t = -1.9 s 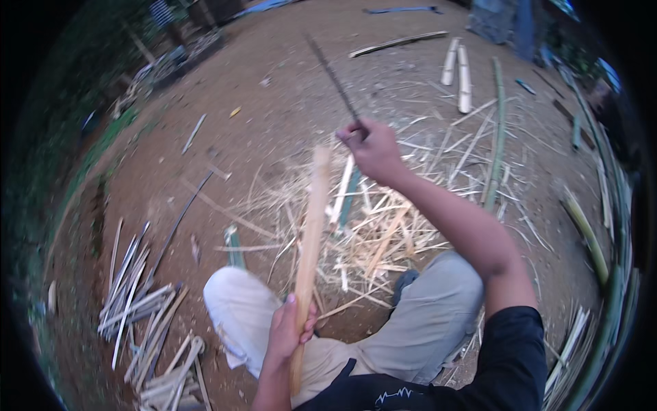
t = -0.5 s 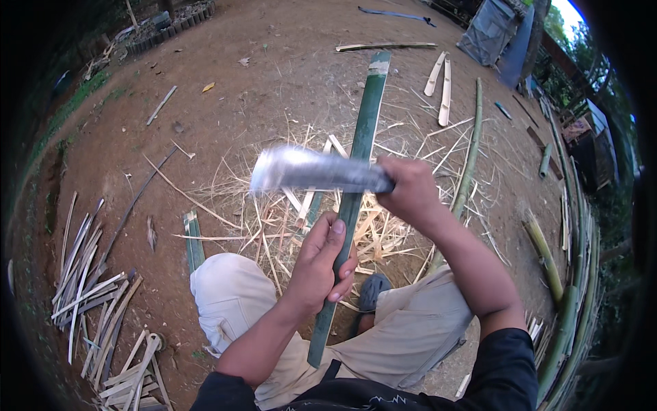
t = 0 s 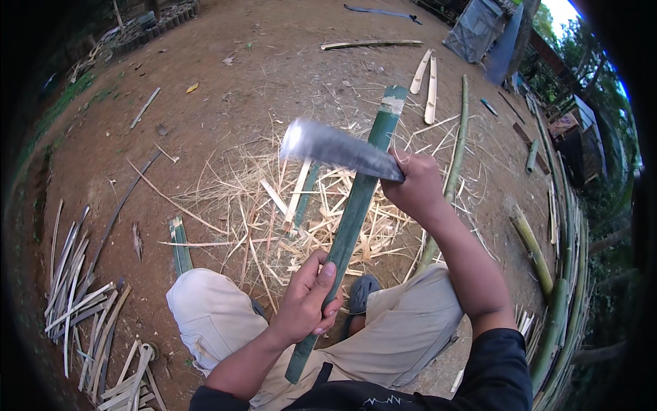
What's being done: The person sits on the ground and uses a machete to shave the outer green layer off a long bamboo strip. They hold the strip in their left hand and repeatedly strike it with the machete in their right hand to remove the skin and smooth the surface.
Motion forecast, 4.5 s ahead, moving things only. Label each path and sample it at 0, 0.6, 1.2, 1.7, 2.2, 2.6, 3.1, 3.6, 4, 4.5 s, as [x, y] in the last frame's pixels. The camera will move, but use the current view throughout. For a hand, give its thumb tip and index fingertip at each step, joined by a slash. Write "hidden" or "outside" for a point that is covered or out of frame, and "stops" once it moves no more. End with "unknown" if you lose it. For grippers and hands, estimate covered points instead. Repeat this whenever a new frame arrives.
machete: [347, 152] [421, 91] [294, 193] [374, 114] [306, 198] [349, 104] [348, 123] [330, 134] [316, 176] [381, 104]
green bamboo strip: [349, 226] [352, 219] [316, 231] [393, 217] [316, 225] [325, 238] [328, 238] [326, 239] [326, 238] [316, 234]
left hand: [330, 264]/[338, 273] [324, 260]/[338, 279] [304, 250]/[319, 281] [348, 284]/[359, 294] [304, 242]/[326, 252] [314, 260]/[334, 277] [314, 257]/[333, 281] [320, 254]/[323, 284] [314, 255]/[326, 292] [297, 242]/[345, 240]
right hand: [381, 168]/[394, 172] [408, 143]/[423, 156] [358, 187]/[362, 183] [389, 162]/[399, 168] [370, 188]/[372, 186] [375, 151]/[379, 150] [385, 160]/[389, 161] [378, 172]/[380, 168] [377, 169]/[382, 170] [383, 160]/[401, 170]

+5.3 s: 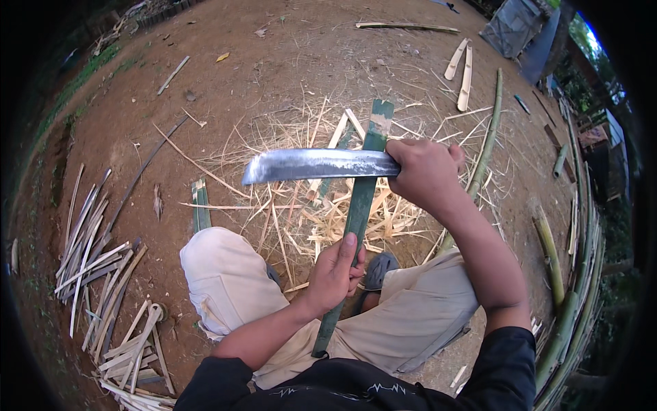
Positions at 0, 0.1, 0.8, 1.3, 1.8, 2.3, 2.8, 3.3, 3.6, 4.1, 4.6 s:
machete: [326, 164] [343, 116] [364, 84] [404, 84] [324, 172] [359, 113] [405, 130] [414, 161] [418, 168] [419, 178] [413, 179]
green bamboo strip: [356, 221] [356, 220] [353, 220] [351, 218] [348, 225] [370, 231] [231, 203] [160, 275] [191, 256] [204, 263] [207, 268]
left hand: [349, 232]/[362, 259] [350, 234]/[362, 260] [351, 248]/[361, 268] [343, 237]/[357, 261] [342, 242]/[354, 266] [361, 256]/[370, 279] [200, 190]/[262, 197] [134, 250]/[149, 246] [187, 250]/[192, 251] [197, 251]/[197, 252] [200, 256]/[198, 257]
right hand: [399, 168]/[400, 160] [406, 148]/[407, 143] [413, 134]/[409, 128] [418, 136]/[428, 144] [394, 174]/[395, 170] [414, 150]/[413, 148] [432, 161]/[438, 160] [445, 179]/[450, 180] [451, 187]/[457, 187] [448, 194]/[455, 194] [442, 193]/[450, 193]

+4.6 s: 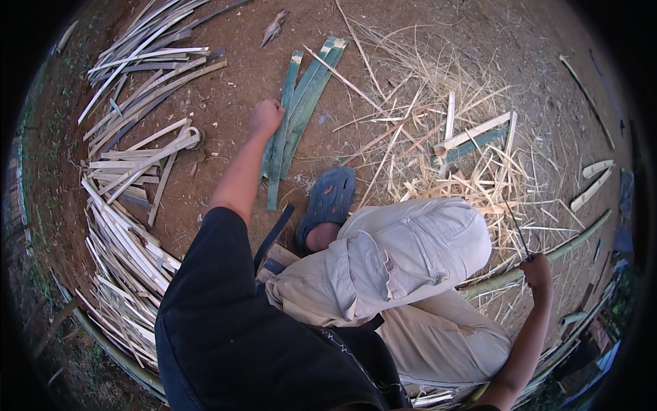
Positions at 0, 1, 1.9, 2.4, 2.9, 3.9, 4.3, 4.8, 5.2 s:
machete: [518, 230] [515, 230] [512, 225] [513, 225] [511, 223] [512, 217] [515, 219] [518, 216] [519, 227]
green bamboo strip: [280, 125] [285, 108] [289, 105] [284, 112] [286, 112] [277, 117] [260, 139] [276, 143] [278, 142]
left hand: [282, 110]/[279, 109] [284, 101]/[284, 102] [292, 109]/[283, 101] [287, 104]/[285, 97] [287, 98]/[286, 98] [258, 116]/[261, 117] [257, 115]/[258, 117] [276, 131]/[277, 131] [276, 141]/[274, 122]
right hand: [524, 265]/[527, 270] [522, 264]/[526, 268] [521, 262]/[526, 264] [522, 260]/[526, 262] [522, 260]/[527, 261] [524, 254]/[528, 255] [526, 255]/[530, 257] [527, 253]/[532, 257] [525, 261]/[529, 265]

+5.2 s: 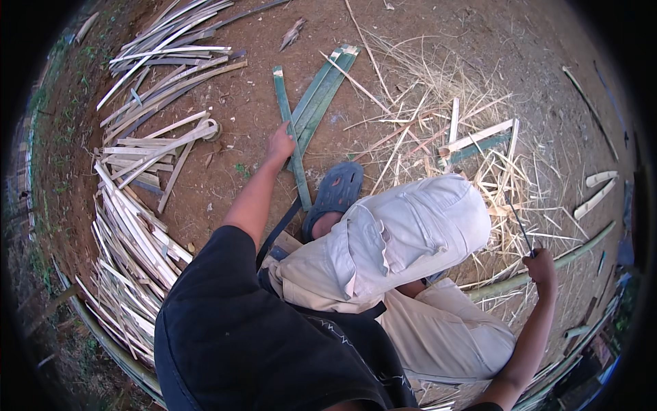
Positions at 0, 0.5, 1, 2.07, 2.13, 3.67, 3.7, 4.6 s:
machete: [521, 226] [521, 224] [520, 222] [517, 227] [518, 226] [498, 287] [496, 284] [517, 244]
green bamboo strip: [292, 139] [292, 139] [290, 138] [292, 107] [298, 107] [340, 66] stops
bamboo strip with pale inner face: [477, 137] [477, 137] [477, 137] [477, 137] [477, 137] [477, 137] [478, 135] [477, 103]
left hand: [289, 139]/[288, 121] [288, 163]/[287, 139] [286, 205]/[287, 184] [294, 133]/[288, 135] [293, 128]/[288, 129] [437, 148]/[428, 144] [441, 150]/[434, 143] [460, 81]/[455, 92]
right hand: [527, 259]/[532, 263] [527, 255]/[532, 259] [527, 253]/[532, 257] [523, 263]/[528, 268] [523, 262]/[529, 267] [505, 331]/[515, 331] [502, 334]/[513, 333] [519, 286]/[526, 287]

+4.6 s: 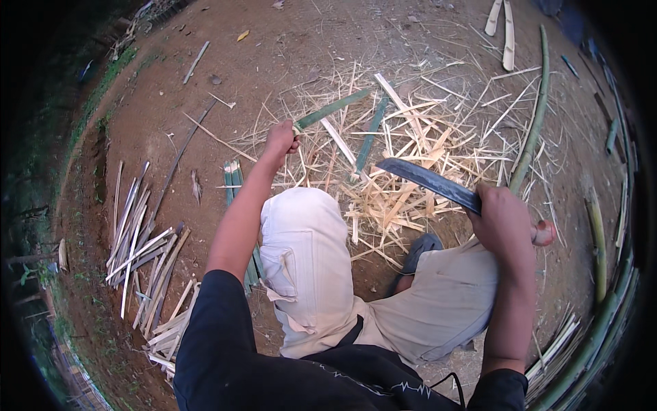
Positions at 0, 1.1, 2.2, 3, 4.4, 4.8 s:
machete: [433, 182] [347, 158] [351, 232] [338, 214] [352, 217] [373, 209]
bamboo strip with pale inner face: [331, 108] [332, 158] [291, 235] [282, 187] [286, 182] [317, 176]
left hand: [290, 120]/[296, 130] [195, 82]/[204, 102] [200, 245]/[252, 249] [208, 136]/[242, 153] [201, 128]/[221, 141] [241, 117]/[261, 141]
right hand: [476, 210]/[484, 202] [342, 206]/[355, 209] [329, 244]/[321, 252] [339, 248]/[336, 243] [359, 234]/[361, 253] [374, 236]/[376, 250]

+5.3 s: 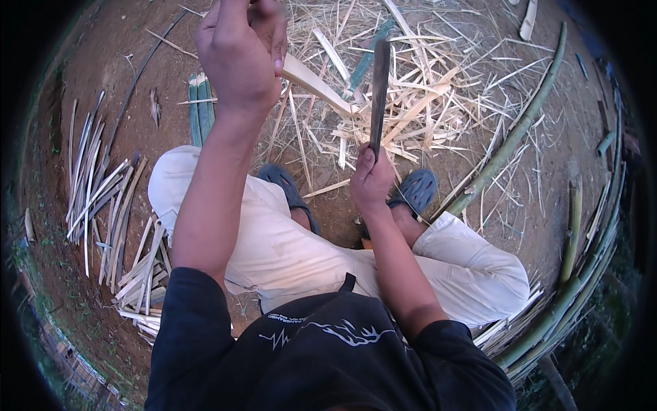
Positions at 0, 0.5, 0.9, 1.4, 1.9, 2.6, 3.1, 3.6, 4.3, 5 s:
machete: [379, 98] [363, 125] [359, 138] [338, 120] [345, 134] [357, 139] [259, 112] [348, 134] [353, 138] [327, 139]
bamboo strip with pale inner face: [310, 82] [315, 84] [310, 87] [300, 89] [301, 90] [316, 96] [317, 103] [297, 123] [295, 122] [332, 140]
left hand: outside/[262, 7] outside/[269, 2] outside/[257, 13] [208, 5]/[231, 24] [192, 15]/[217, 31] [199, 15]/[223, 34] [171, 40]/[199, 52] [153, 114]/[176, 117] [156, 106]/[177, 110] [180, 130]/[243, 144]
right hand: [362, 146]/[360, 149] [369, 150]/[371, 167] [358, 164]/[364, 177] [350, 154]/[350, 164] [343, 165]/[347, 170] [345, 170]/[348, 176] [295, 169]/[301, 170] [342, 170]/[346, 173] [347, 173]/[350, 173] [330, 173]/[334, 172]

